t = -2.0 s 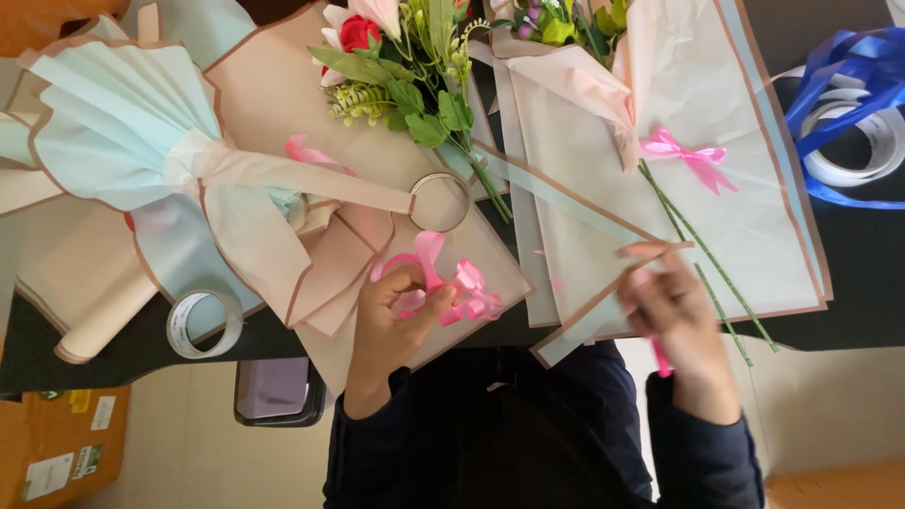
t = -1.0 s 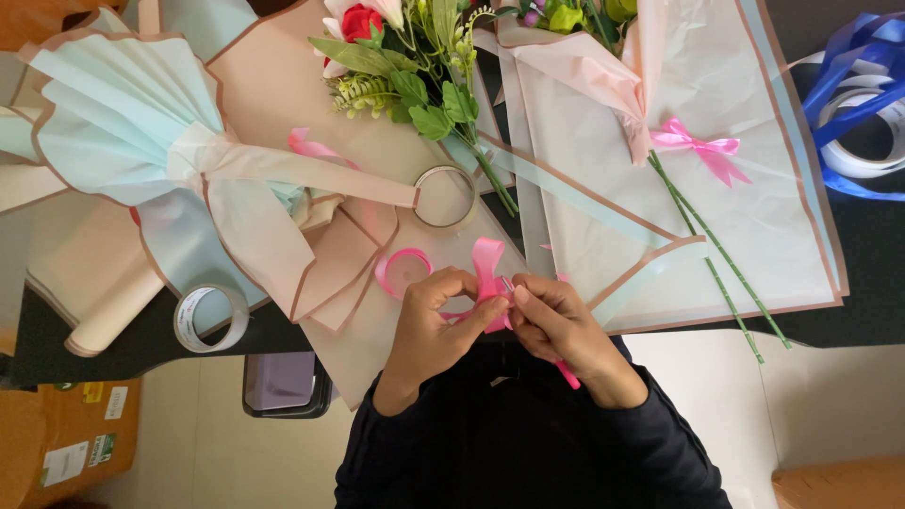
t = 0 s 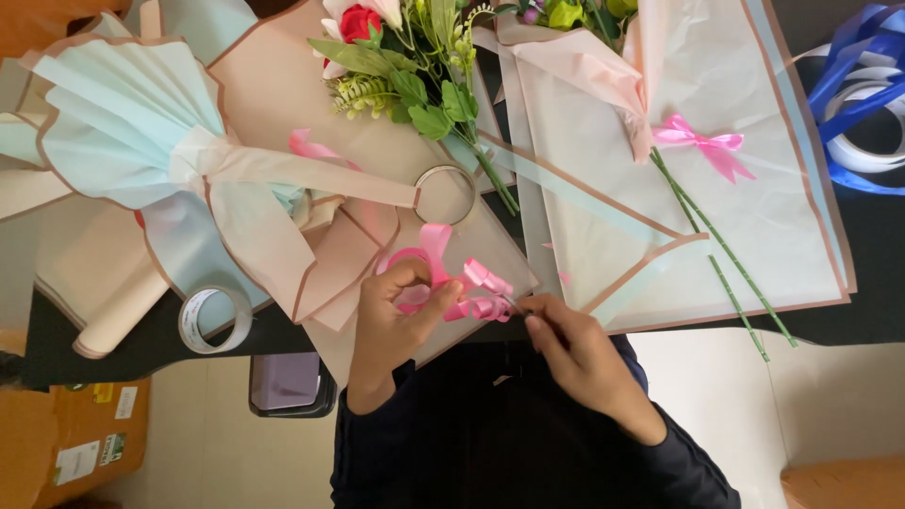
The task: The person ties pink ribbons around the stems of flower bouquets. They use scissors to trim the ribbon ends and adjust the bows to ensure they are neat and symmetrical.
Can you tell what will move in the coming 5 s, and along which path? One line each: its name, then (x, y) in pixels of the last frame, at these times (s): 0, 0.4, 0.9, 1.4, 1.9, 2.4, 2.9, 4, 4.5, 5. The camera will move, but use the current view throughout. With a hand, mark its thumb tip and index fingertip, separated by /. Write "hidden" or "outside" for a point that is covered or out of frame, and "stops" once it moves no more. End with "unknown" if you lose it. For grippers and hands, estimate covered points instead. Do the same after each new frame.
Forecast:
pink ribbon bow with curled tails: (452, 283) (478, 280) (485, 284) (482, 293) (458, 279) (448, 287) (466, 267) (441, 204) (464, 218) (482, 230)
pink-handled scissors: (534, 320) (518, 311) (542, 346) (594, 341) (572, 310) (571, 294) (554, 304) (583, 295) (572, 296) (623, 308)
left hand: (462, 283)/(450, 299) (493, 287)/(479, 300) (497, 295)/(484, 307) (485, 299)/(472, 310) (464, 284)/(451, 297) (462, 311)/(449, 308) (462, 298)/(458, 284) (440, 212)/(446, 205) (462, 220)/(473, 216) (479, 218)/(483, 220)
right hand: (534, 315)/(515, 308) (506, 301)/(498, 296) (506, 283)/(512, 308) (589, 258)/(567, 281) (568, 316)/(567, 302) (555, 298)/(546, 265) (497, 304)/(497, 286) (540, 288)/(538, 255) (518, 296)/(515, 252) (572, 297)/(570, 294)

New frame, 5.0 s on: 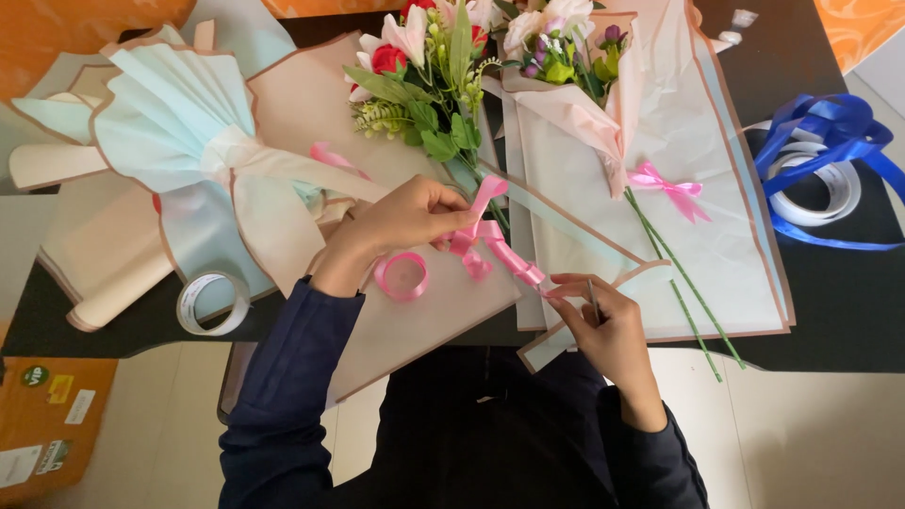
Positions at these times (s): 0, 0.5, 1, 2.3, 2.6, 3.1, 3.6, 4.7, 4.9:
pink ribbon bow with curled tails: (478, 232) (488, 249) (517, 270) (517, 281) (517, 279) (519, 283) (503, 276) (509, 284) (512, 285)
pink-handled scissors: (595, 311) (588, 310) (588, 315) (557, 321) (551, 306) (571, 345) (613, 324) (559, 345) (559, 345)
left hand: (477, 218)/(479, 224) (473, 223)/(470, 189) (547, 272)/(529, 286) (538, 289)/(540, 283) (533, 290)/(532, 285) (533, 299)/(531, 296) (520, 293)/(517, 289) (538, 299)/(536, 295) (537, 301)/(535, 296)
right hand: (552, 299)/(550, 296) (583, 288)/(568, 283) (589, 290)/(567, 281) (552, 315)/(546, 306) (547, 301)/(543, 305) (556, 291)/(558, 311) (599, 302)/(592, 301) (546, 289)/(537, 318) (556, 289)/(543, 318)

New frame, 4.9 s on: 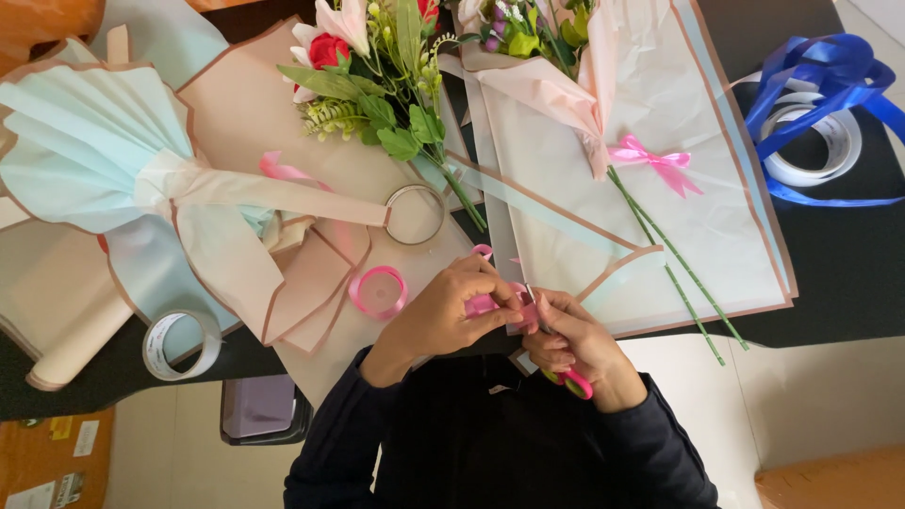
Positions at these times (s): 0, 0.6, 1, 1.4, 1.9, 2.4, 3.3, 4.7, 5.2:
pink ribbon bow with curled tails: (495, 298) (481, 290) (505, 277) (482, 275) (475, 274) (452, 236) (420, 192) (388, 142) (397, 131)
pink-handled scissors: (553, 348) (636, 350) (618, 273) (627, 258) (629, 282) stops
left hand: (523, 317)/(519, 311) (503, 309)/(499, 306) (519, 277)/(517, 274) (468, 260)/(459, 242) (470, 265)/(457, 259) (448, 249)/(439, 236) (422, 216)/(411, 186) (409, 140)/(379, 119) (412, 142)/(383, 117)
right hand: (543, 295)/(532, 327) (624, 285)/(607, 305) (592, 264)/(587, 248) (586, 251)/(571, 235) (547, 291)/(542, 282) (565, 283)/(556, 271) (434, 275)/(429, 258) (495, 216)/(478, 206) (422, 213)/(421, 201)

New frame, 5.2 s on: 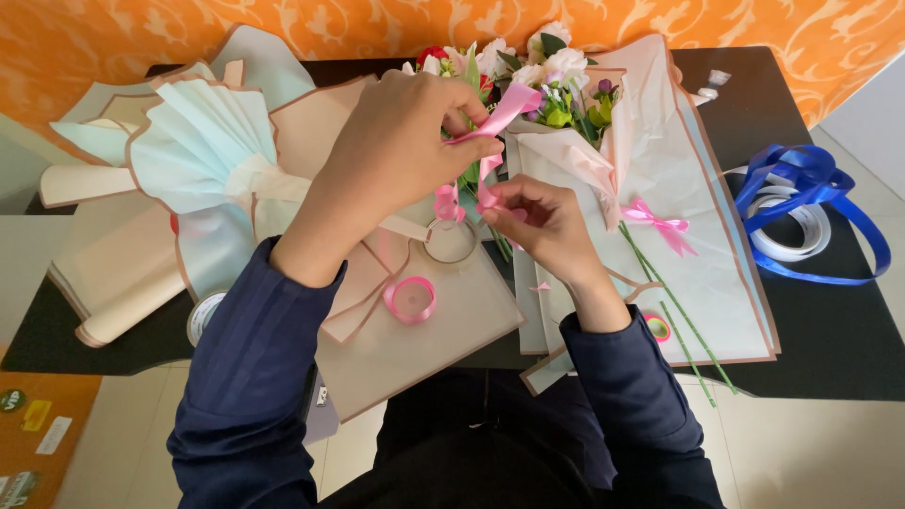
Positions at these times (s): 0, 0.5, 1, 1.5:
pink ribbon bow with curled tails: (484, 144) (478, 135) (481, 128) (485, 173)
left hand: (499, 149)/(480, 130) (494, 132)/(473, 111) (493, 119)/(471, 108) (497, 187)/(480, 160)
right hand: (484, 213)/(484, 204) (500, 233)/(503, 234) (503, 252)/(503, 229) (532, 188)/(523, 164)

